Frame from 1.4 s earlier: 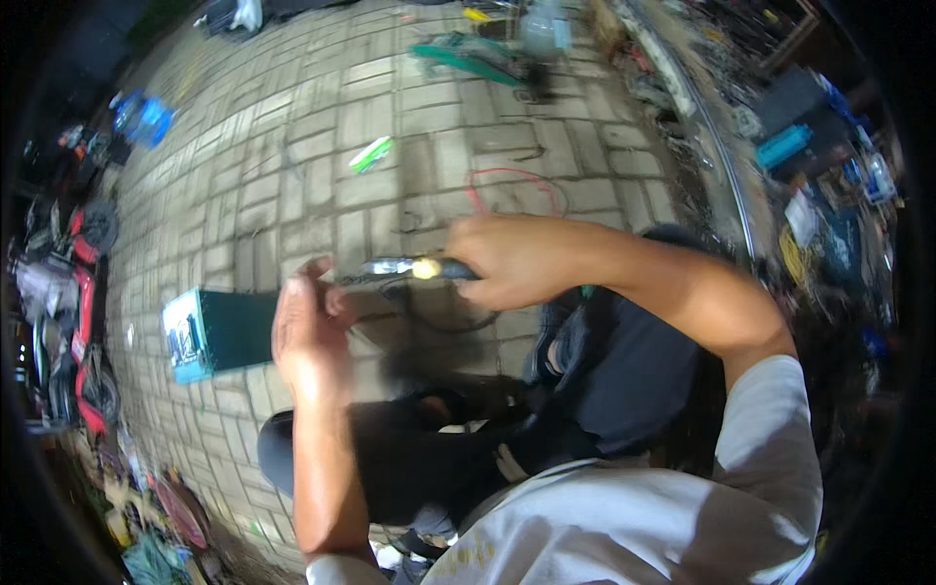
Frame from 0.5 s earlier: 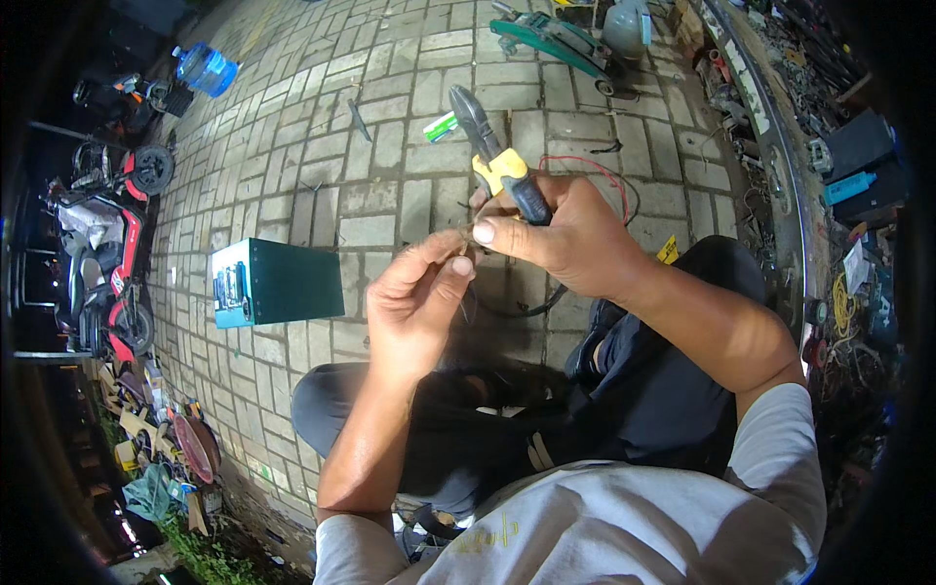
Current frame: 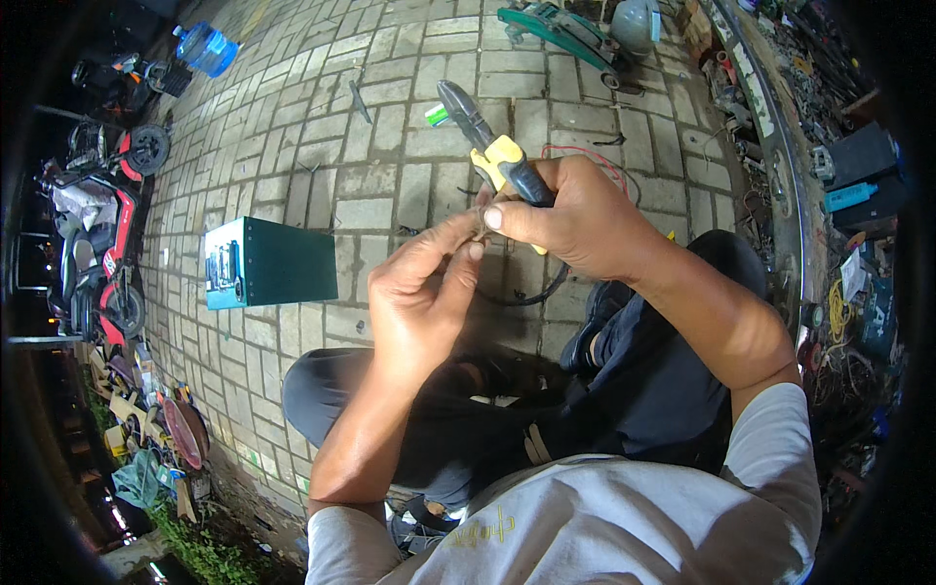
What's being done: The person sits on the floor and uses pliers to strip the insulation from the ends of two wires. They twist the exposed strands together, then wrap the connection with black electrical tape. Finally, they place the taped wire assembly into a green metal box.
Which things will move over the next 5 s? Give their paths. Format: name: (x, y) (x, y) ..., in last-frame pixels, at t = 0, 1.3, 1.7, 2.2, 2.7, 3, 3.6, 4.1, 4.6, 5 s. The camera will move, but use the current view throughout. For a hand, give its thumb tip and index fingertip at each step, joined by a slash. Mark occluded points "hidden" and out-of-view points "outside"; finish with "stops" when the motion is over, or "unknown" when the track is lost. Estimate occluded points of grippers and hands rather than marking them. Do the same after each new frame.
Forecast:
yellow and black pliers: (494, 152) (490, 210) (497, 220) (504, 212) (504, 208) (525, 172) (509, 197) (505, 209) (583, 114) (521, 191)
thin black wire: (468, 285) (444, 296) (412, 232) (425, 217) (422, 218) (460, 254) (452, 274) (425, 215) (449, 246) (439, 298)
left hand: (479, 250)/(473, 216) (420, 218)/(444, 211) (467, 219)/(433, 253) (477, 208)/(456, 231) (471, 214)/(446, 244) (460, 187)/(422, 236) (439, 206)/(448, 194) (476, 216)/(432, 237) (436, 182)/(410, 234) (434, 198)/(445, 183)
right hand: (494, 222)/(496, 214) (533, 247)/(515, 215) (532, 262)/(527, 238) (540, 256)/(532, 232) (546, 245)/(531, 214) (544, 218)/(533, 189) (553, 238)/(538, 201) (550, 246)/(538, 219) (565, 175)/(554, 153) (560, 227)/(548, 202)

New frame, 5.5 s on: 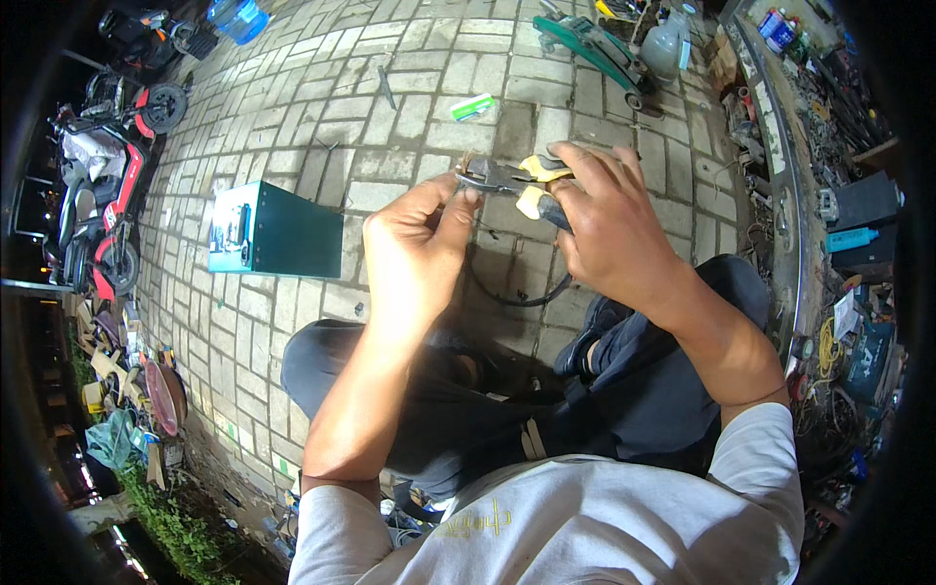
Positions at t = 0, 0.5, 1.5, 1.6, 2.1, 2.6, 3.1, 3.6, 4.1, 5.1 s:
yellow and black pliers: (529, 186) (528, 184) (518, 172) (518, 176) (525, 184) (514, 172) (527, 178) (515, 183) (642, 115) (515, 186)
thin black wire: (439, 219) (452, 178) (418, 210) (418, 211) (442, 178) (432, 159) (456, 258) (430, 195) (415, 274) (436, 267)
left hand: (471, 193)/(470, 194) (500, 168)/(455, 207) (450, 187)/(451, 199) (459, 188)/(455, 189) (496, 166)/(464, 180) (484, 140)/(454, 178) (450, 178)/(459, 182) (462, 183)/(459, 184) (422, 166)/(406, 205) (446, 184)/(446, 196)
right hand: (569, 218)/(559, 193) (555, 230)/(549, 207) (562, 199)/(548, 171) (561, 208)/(548, 179) (552, 233)/(545, 203) (515, 232)/(510, 211) (561, 222)/(531, 177) (550, 227)/(531, 185) (620, 177)/(603, 142) (552, 233)/(540, 191)

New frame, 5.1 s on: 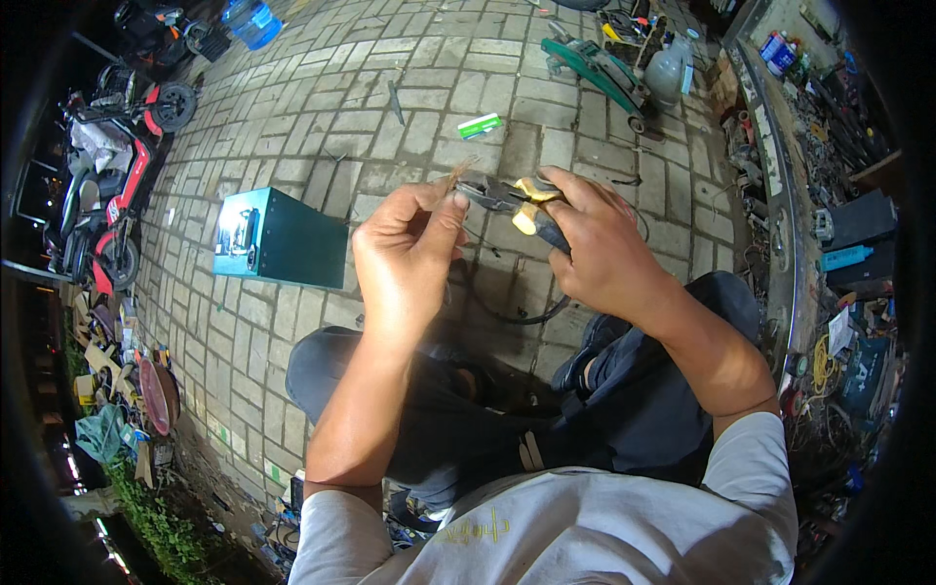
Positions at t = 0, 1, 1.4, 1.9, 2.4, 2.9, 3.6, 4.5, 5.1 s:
yellow and black pliers: (525, 203) (532, 199) (546, 204) (529, 202) (547, 192) (549, 319) (535, 338) stops
thin black wire: (448, 278) (463, 185) (450, 285) (468, 272) (476, 262) (385, 302) (432, 318) (423, 283) (459, 265)
thick black cable with red lead: (557, 307) (557, 307) (557, 307) (557, 307) (557, 307) (557, 307) (557, 307) (566, 292) (549, 225)
left hand: (461, 199)/(460, 210) (511, 186)/(478, 200) (445, 174)/(448, 172) (476, 188)/(476, 190) (495, 187)/(458, 227) (351, 189)/(372, 186) (440, 240)/(465, 256) (344, 188)/(386, 180) (498, 210)/(487, 163)
right hand: (558, 250)/(548, 210) (551, 264)/(534, 243) (577, 246)/(554, 215) (562, 243)/(547, 212) (573, 228)/(561, 205) (563, 327)/(581, 306) (584, 114)/(537, 154) (533, 221)/(545, 221) (539, 202)/(534, 212)

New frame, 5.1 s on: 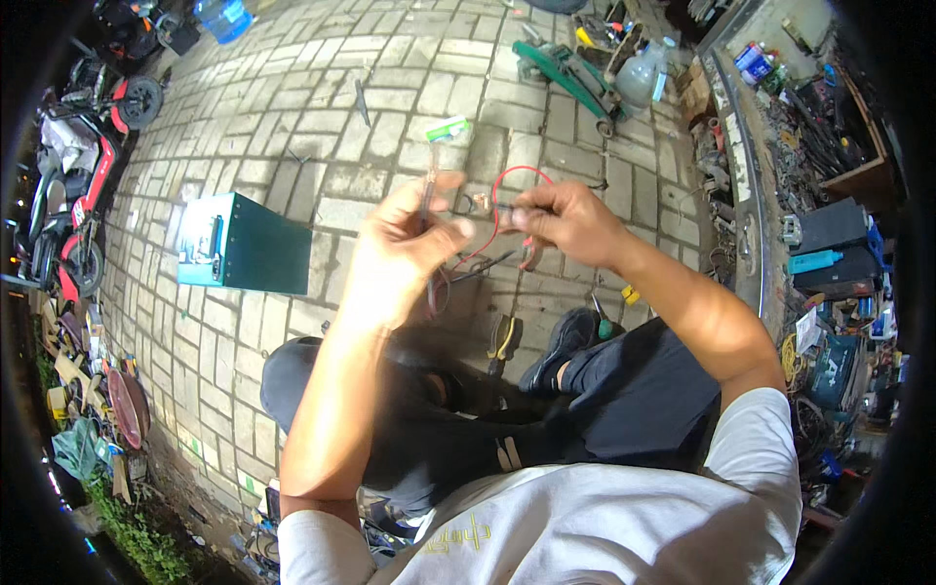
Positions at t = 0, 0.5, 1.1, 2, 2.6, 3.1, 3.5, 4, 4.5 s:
thin black wire: (431, 285) (449, 329) (446, 340) (451, 340) (443, 281) (483, 328) (453, 323) (419, 317) (440, 345)
thick black cable with red lead: (521, 241) (554, 305) (531, 279) (538, 287) (533, 276) (517, 285) (512, 269) (528, 276) (519, 292)
left hand: (472, 229)/(460, 180) (495, 284)/(495, 268) (446, 237)/(460, 257) (478, 261)/(485, 257) (473, 262)/(477, 256) (469, 252)/(473, 252) (478, 238)/(477, 251) (397, 209)/(409, 227) (466, 261)/(465, 270)
right hand: (511, 217)/(505, 227) (524, 271)/(520, 277) (519, 287)/(518, 283) (514, 288)/(507, 277) (507, 276)/(502, 262) (520, 233)/(507, 224) (503, 258)/(485, 241) (502, 268)/(497, 258) (505, 280)/(510, 269)

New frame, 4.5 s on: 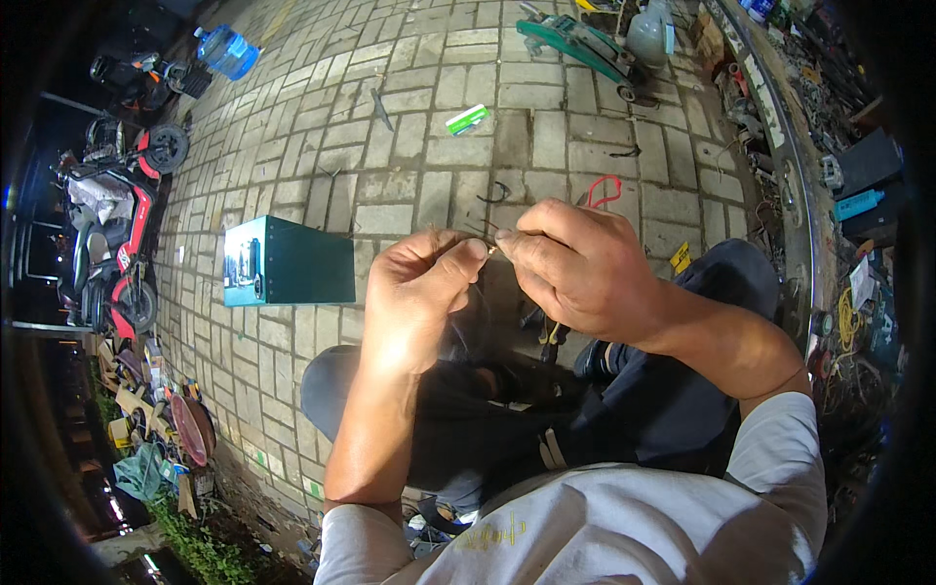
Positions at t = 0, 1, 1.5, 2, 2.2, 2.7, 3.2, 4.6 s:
thin black wire: (458, 333) (476, 346) (462, 315) (456, 286) (467, 287) (491, 330) (493, 332) (459, 251)
thick black cable with red lead: (541, 271) (558, 281) (570, 264) (565, 269) (562, 255) (554, 264) (547, 250) (547, 265)
left hand: (474, 245)/(477, 254) (506, 258)/(510, 267) (465, 250)/(479, 252) (495, 265)/(495, 265) (501, 273)/(496, 261) (485, 246)/(500, 238) (506, 250)/(507, 240) (490, 245)/(496, 246)
right hand: (518, 259)/(519, 247) (533, 254)/(543, 251) (552, 260)/(546, 254) (547, 263)/(537, 256) (539, 266)/(532, 259) (541, 249)/(538, 248) (523, 248)/(523, 240) (527, 241)/(528, 237)

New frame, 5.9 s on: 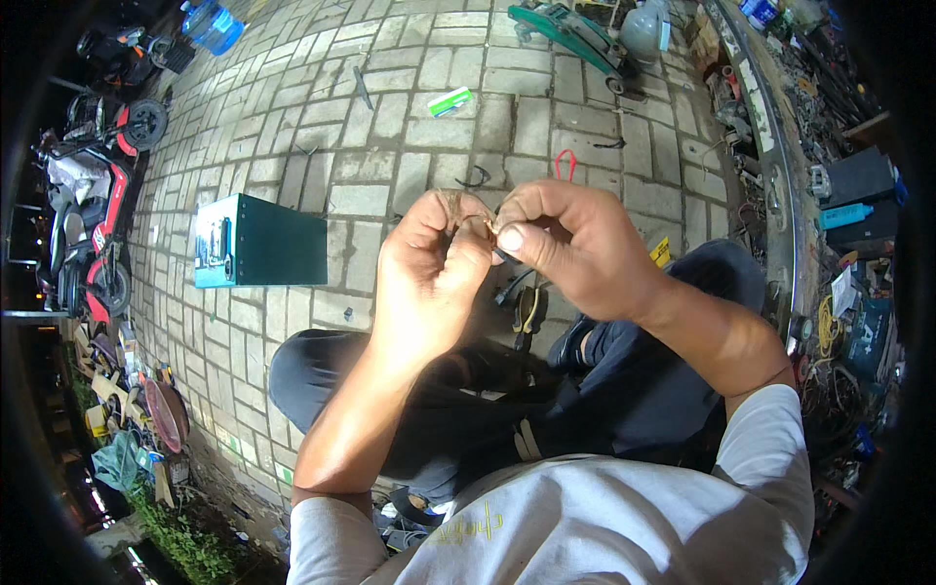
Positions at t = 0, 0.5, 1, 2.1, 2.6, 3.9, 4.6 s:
thin black wire: (443, 246) (456, 280) (468, 314) (440, 250) (442, 252) (444, 304) (445, 250)
thick black cable with red lead: (521, 260) (526, 264) (541, 250) (520, 267) (526, 260) (536, 262) (534, 250)
left hand: (479, 225)/(488, 230) (456, 218)/(458, 219) (469, 208)/(477, 225) (477, 234)/(481, 243) (484, 230)/(488, 223) (428, 196)/(446, 205) (489, 231)/(492, 232)
right hand: (508, 234)/(502, 235) (511, 234)/(504, 250) (503, 238)/(503, 238) (506, 237)/(500, 247) (509, 231)/(501, 243) (516, 220)/(514, 230) (513, 229)/(522, 224)

